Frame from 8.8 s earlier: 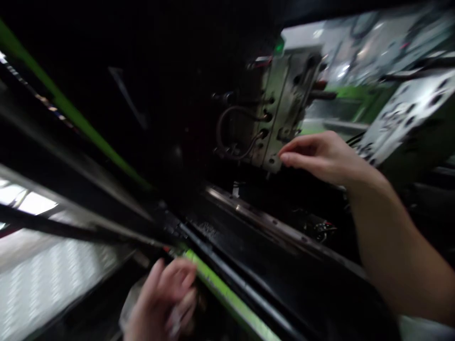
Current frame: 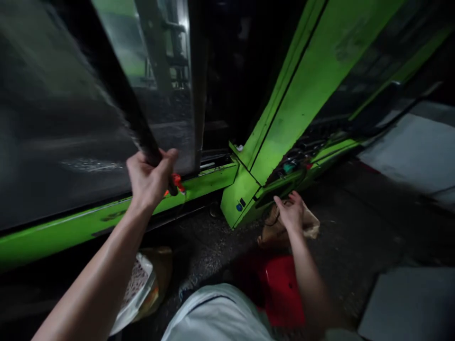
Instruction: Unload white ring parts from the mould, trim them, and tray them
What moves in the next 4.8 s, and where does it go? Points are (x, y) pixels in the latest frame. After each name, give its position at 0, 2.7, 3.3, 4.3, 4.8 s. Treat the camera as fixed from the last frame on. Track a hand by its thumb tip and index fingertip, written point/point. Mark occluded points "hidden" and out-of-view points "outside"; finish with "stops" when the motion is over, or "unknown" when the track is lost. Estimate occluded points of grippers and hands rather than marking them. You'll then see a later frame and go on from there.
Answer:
green-framed sliding machine door with window: (92, 133) (97, 113) stops
right hand: (273, 197)/(288, 192) outside unknown

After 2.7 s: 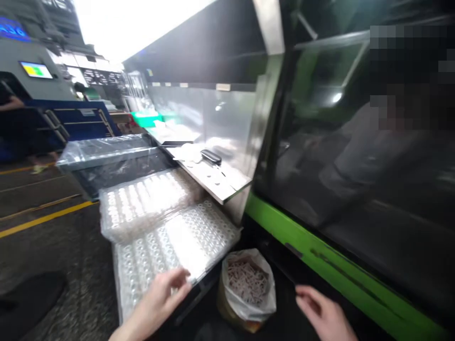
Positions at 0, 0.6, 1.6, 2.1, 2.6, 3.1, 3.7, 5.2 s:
white plastic ring: (209, 175) (209, 174) (197, 239) (205, 251) (193, 239) (186, 235) (186, 238) (224, 263)
cream and black utility knife: (219, 170) (218, 171) (196, 237) (203, 260) (215, 254) (200, 233) (185, 221) (278, 284)
left hand: (189, 293)/(191, 286) (210, 178)/(214, 172) (197, 249)/(202, 228) (205, 269)/(210, 240) (194, 250)/(199, 232) (189, 252)/(187, 223) (189, 253)/(191, 227) (232, 281)/(224, 255)
right hand: (295, 295)/(294, 290) (229, 179)/(231, 183) (201, 236)/(201, 247) (210, 254)/(207, 258) (228, 255)/(226, 261) (224, 238)/(228, 232) (196, 237)/(194, 230) (289, 284)/(295, 299)

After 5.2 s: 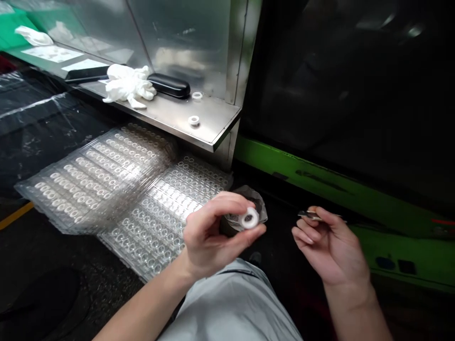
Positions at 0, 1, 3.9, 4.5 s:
white plastic ring: (249, 219) (376, 226) hidden hidden
white plastic ring: (193, 120) (193, 120) (193, 120) (250, 161)
cream and black utility knife: (316, 217) (441, 221) (262, 203) (290, 179)
left hand: (263, 232)/(251, 214) (410, 248)/(393, 217) (166, 136)/(159, 123) (264, 170)/(248, 154)
right hand: (315, 210)/(319, 218) (443, 198)/(436, 234) (252, 200)/(262, 214) (271, 172)/(258, 180)

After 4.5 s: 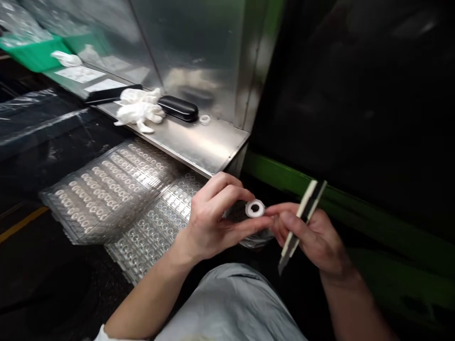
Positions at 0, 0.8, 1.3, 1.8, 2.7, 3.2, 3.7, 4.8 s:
white plastic ring: (255, 208) (264, 230) (235, 228) (235, 227) (236, 222) (236, 225) (238, 224) (306, 271)
cream and black utility knife: (301, 225) (286, 228) (351, 207) (345, 234) (350, 227) (350, 230) (346, 222) (395, 250)
left hand: (270, 221)/(253, 201) (270, 251)/(269, 221) (249, 243)/(231, 223) (246, 236)/(233, 226) (247, 238)/(236, 214) (246, 243)/(237, 215) (244, 236)/(240, 219) (334, 307)/(311, 258)
right hand: (280, 215)/(265, 217) (271, 216)/(271, 237) (319, 203)/(304, 209) (274, 234)/(279, 229) (285, 228)/(289, 225) (263, 232)/(270, 230) (263, 225)/(268, 223) (371, 228)/(367, 236)

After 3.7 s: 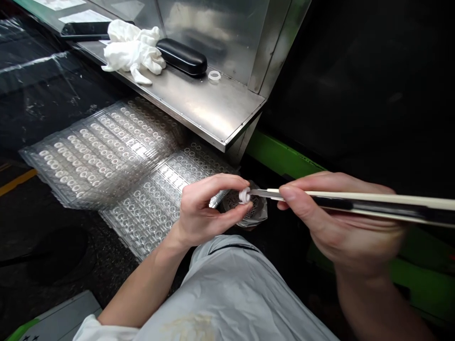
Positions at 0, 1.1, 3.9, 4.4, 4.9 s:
white plastic ring: (245, 195) (333, 240) hidden hidden hidden
cream and black utility knife: (355, 203) (389, 233) (249, 113) stops
left hand: (250, 208)/(251, 188) (358, 277)/(345, 227) (207, 153)/(204, 152) (202, 149)/(201, 148) (192, 141)/(191, 146)
right hand: (280, 194)/(285, 193) (385, 208)/(376, 217) (218, 155)/(197, 136) unknown

